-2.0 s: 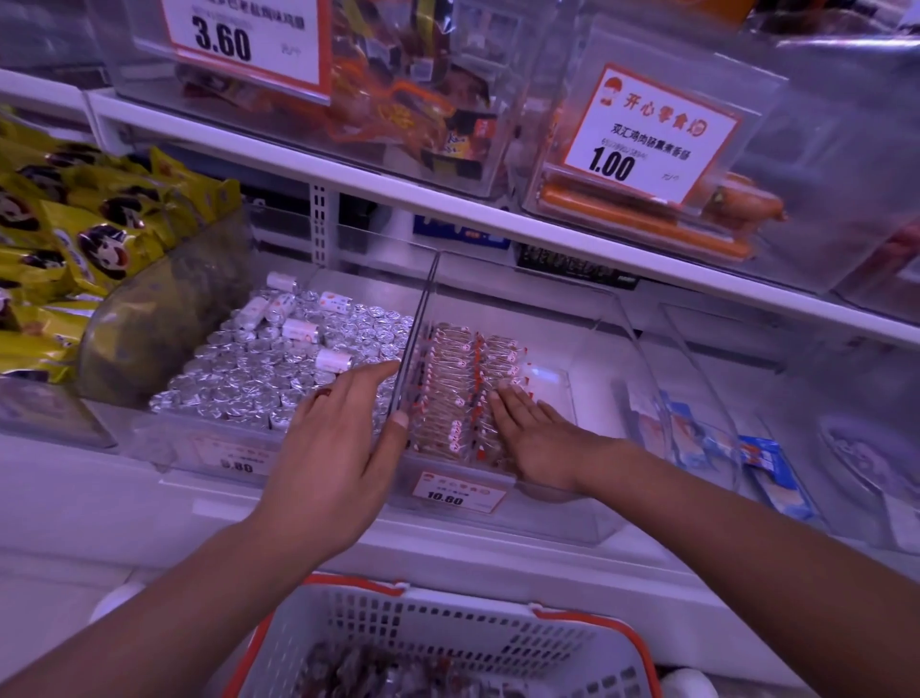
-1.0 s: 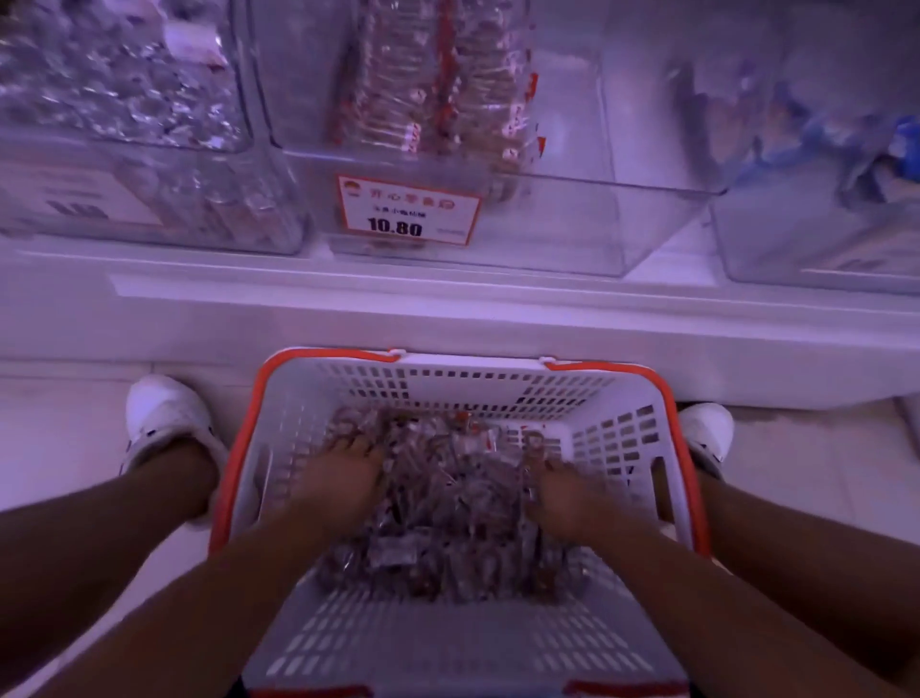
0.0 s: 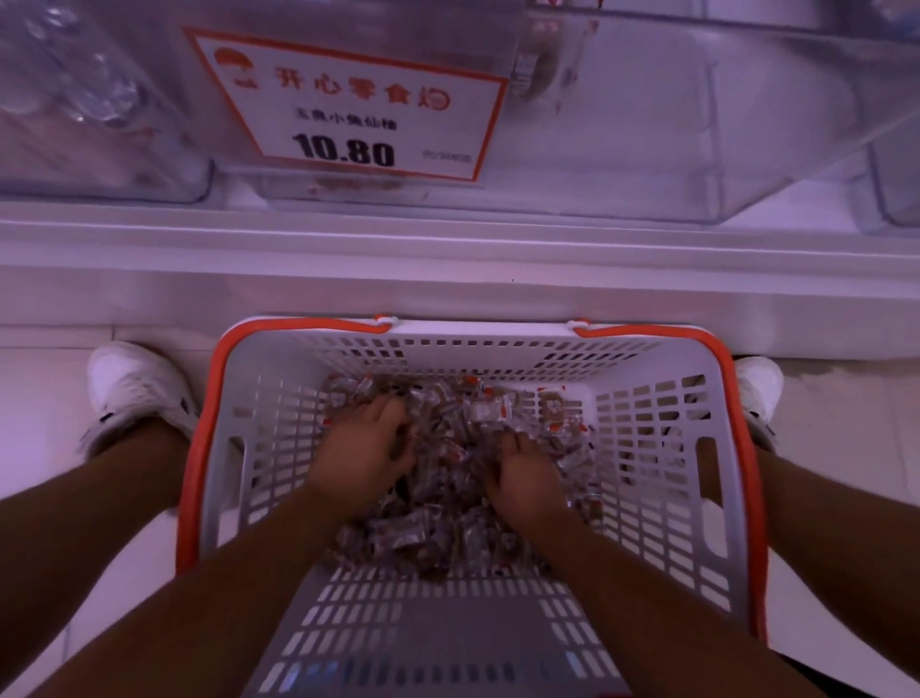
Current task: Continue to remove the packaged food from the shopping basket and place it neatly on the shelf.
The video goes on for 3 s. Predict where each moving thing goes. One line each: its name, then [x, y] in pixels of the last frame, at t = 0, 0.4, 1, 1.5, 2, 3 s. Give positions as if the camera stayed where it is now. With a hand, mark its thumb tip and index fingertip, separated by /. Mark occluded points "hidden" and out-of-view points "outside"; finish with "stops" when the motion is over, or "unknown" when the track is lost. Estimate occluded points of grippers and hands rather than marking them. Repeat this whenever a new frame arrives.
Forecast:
bunch of clear-wrapped snack packets: hidden hidden hidden [443, 461] [395, 413] [533, 439]
left hand: [404, 453]/[398, 431] [405, 503]/[412, 472] [404, 515]/[408, 504] [418, 468]/[423, 454] [381, 380]/[398, 384] [523, 474]/[647, 405]
right hand: [487, 468]/[500, 434] [479, 479]/[479, 445] [452, 453]/[456, 417] [451, 483]/[454, 446] [451, 452]/[458, 430] [572, 357]/[596, 288]

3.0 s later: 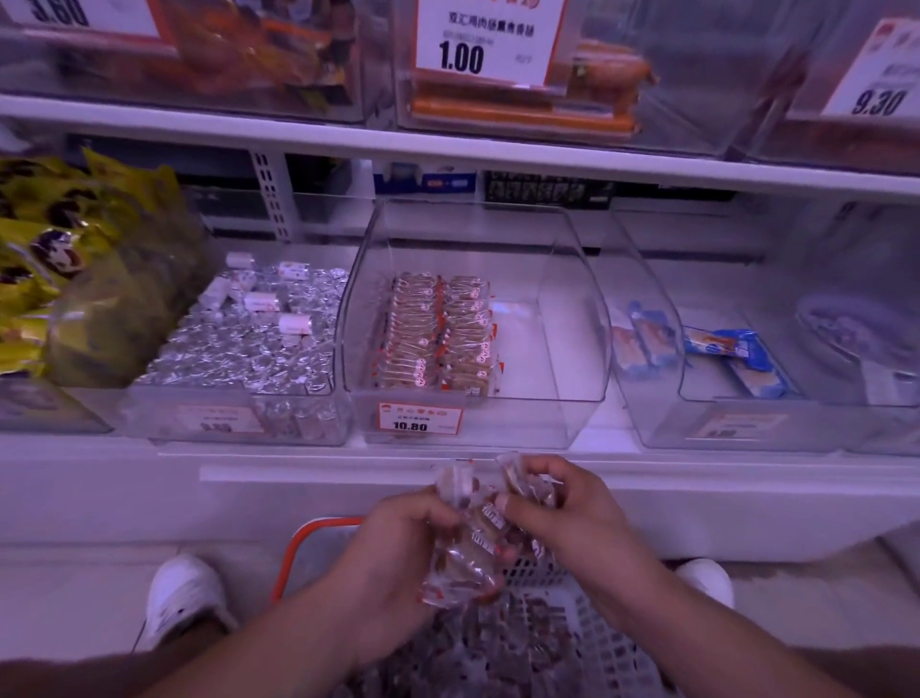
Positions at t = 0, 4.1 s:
bunch of clear-wrapped snack packets: [482, 530] [422, 468]
left hand: [473, 524]/[514, 507] [444, 446]/[414, 420]
right hand: [497, 501]/[504, 474] [452, 510]/[440, 488]

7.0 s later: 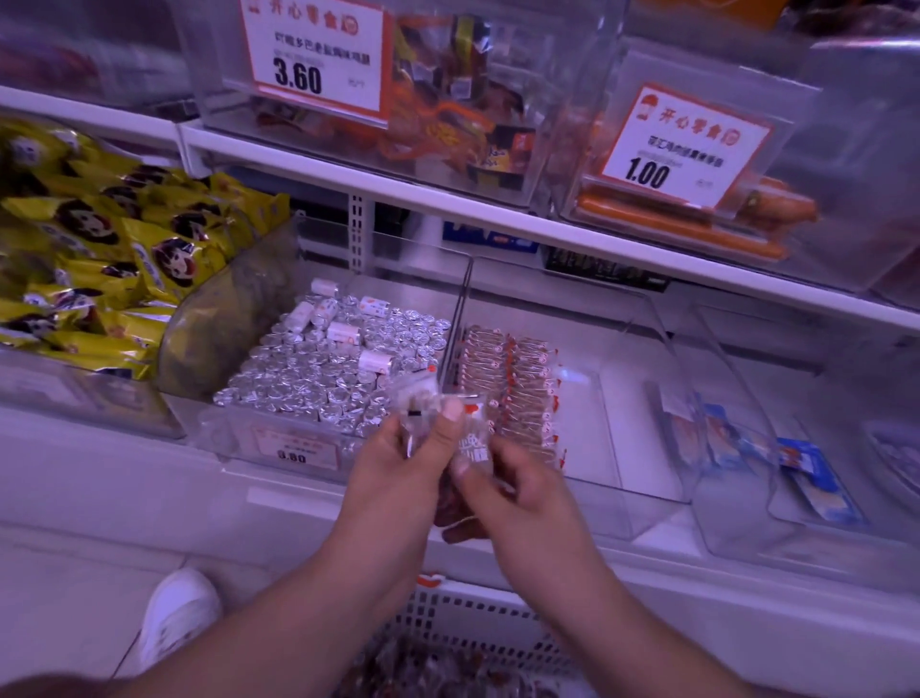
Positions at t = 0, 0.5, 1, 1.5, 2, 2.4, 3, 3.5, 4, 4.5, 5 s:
bunch of clear-wrapped snack packets: [438, 425] [448, 437] [502, 429] [538, 388] [542, 419] [534, 420] [528, 418] [531, 420] [538, 399] [542, 418] [537, 422]
left hand: [462, 402]/[467, 414] [459, 445]/[459, 402] [485, 434]/[505, 409] [509, 362]/[534, 344] [526, 449]/[534, 404] [511, 431]/[527, 398] [509, 383]/[526, 385] [497, 410]/[501, 398] [519, 374]/[535, 372] [495, 418]/[507, 417] [502, 411]/[503, 407]
right hand: [448, 462]/[442, 455] [491, 487]/[461, 463] [547, 471]/[544, 444] [555, 424]/[561, 428] [596, 429]/[587, 422] [566, 437]/[556, 424] [562, 440]/[540, 436] [568, 437]/[551, 440] [571, 398]/[562, 384] [590, 415]/[574, 409] [577, 422]/[561, 416]

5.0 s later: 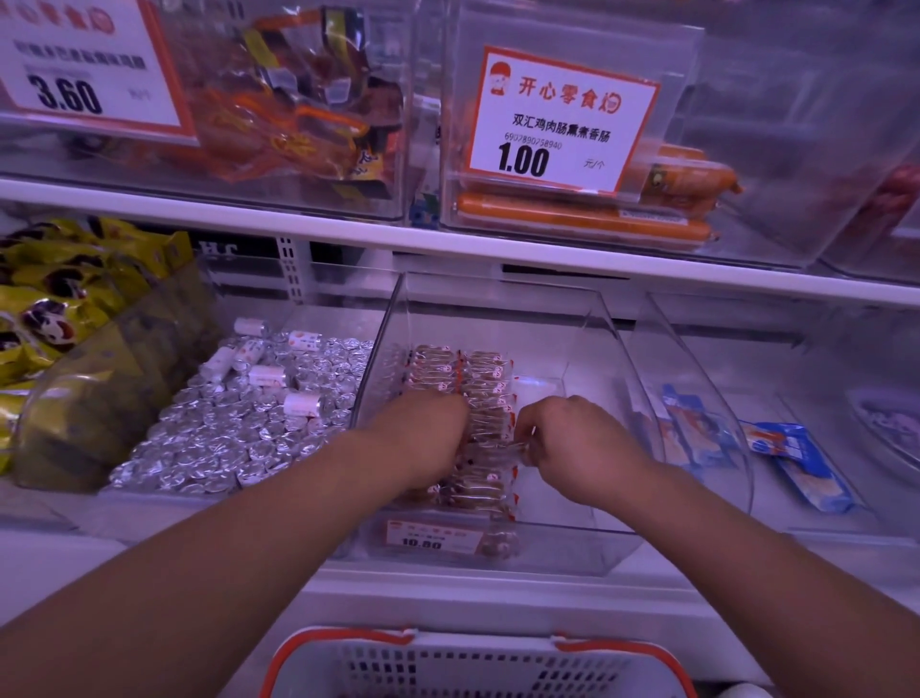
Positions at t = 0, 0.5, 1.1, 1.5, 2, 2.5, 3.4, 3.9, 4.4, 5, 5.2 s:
bunch of clear-wrapped snack packets: [489, 449] [487, 453] [486, 455] [482, 452] [481, 454] [481, 452] [424, 457] [409, 472] hidden hidden hidden
left hand: [448, 442]/[452, 436] [449, 453]/[454, 442] [464, 452]/[453, 437] [454, 446]/[444, 441] [453, 457]/[437, 443] [458, 463]/[454, 461] [465, 547]/[443, 483] [324, 447]/[349, 439] [348, 455]/[364, 417] [362, 456]/[376, 411] [362, 454]/[376, 408]
right hand: [532, 444]/[515, 439] [521, 446]/[517, 441] [533, 451]/[520, 450] [503, 442]/[508, 449] [521, 438]/[524, 447] [514, 445]/[507, 445] [454, 445]/[450, 441] [417, 462]/[416, 458] [410, 463]/[404, 398] [502, 361]/[497, 385] [498, 361]/[480, 383]

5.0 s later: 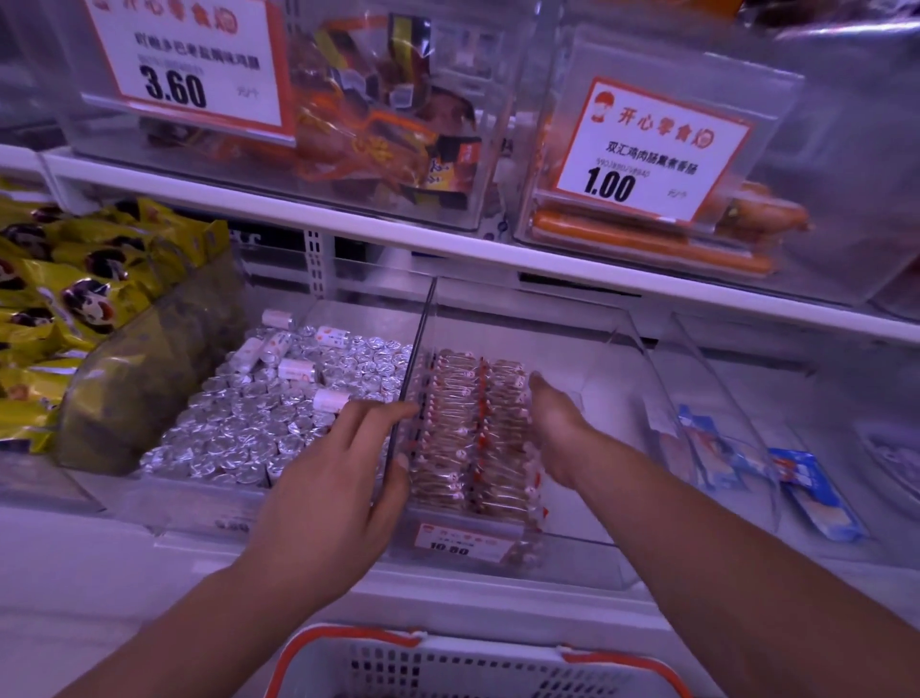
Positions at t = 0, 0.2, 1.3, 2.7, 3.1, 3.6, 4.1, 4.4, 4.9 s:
left hand: [407, 458]/[419, 414] [407, 456]/[419, 411] [409, 461]/[425, 417] outside outside outside outside outside outside
right hand: [529, 371]/[519, 394] [526, 370]/[503, 391] [545, 372]/[531, 382] outside outside outside outside outside outside

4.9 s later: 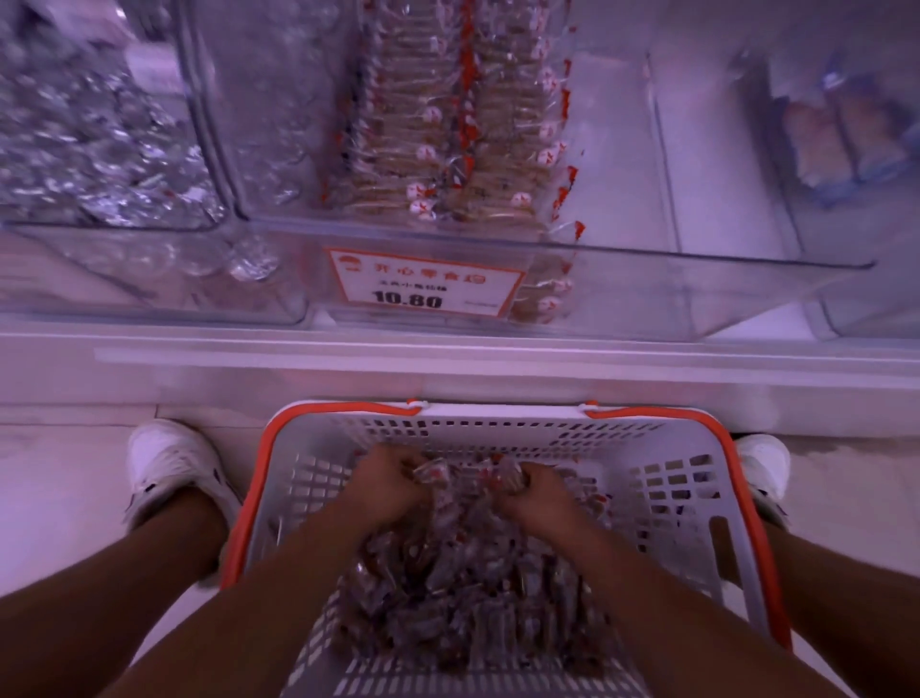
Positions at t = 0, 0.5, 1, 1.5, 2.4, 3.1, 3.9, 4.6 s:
bunch of clear-wrapped snack packets: [466, 482] [543, 513] [530, 458] [510, 459] [467, 432] [477, 441] [543, 398] outside
left hand: [441, 493]/[434, 484] [516, 475]/[533, 449] [559, 428]/[529, 347] [508, 352]/[496, 347] [507, 386]/[478, 328] [550, 422]/[491, 297] unknown
right hand: [491, 498]/[504, 500] [565, 561]/[510, 492] [543, 417]/[498, 403] [524, 468]/[523, 395] [546, 443]/[532, 400] [544, 490]/[451, 408] unknown

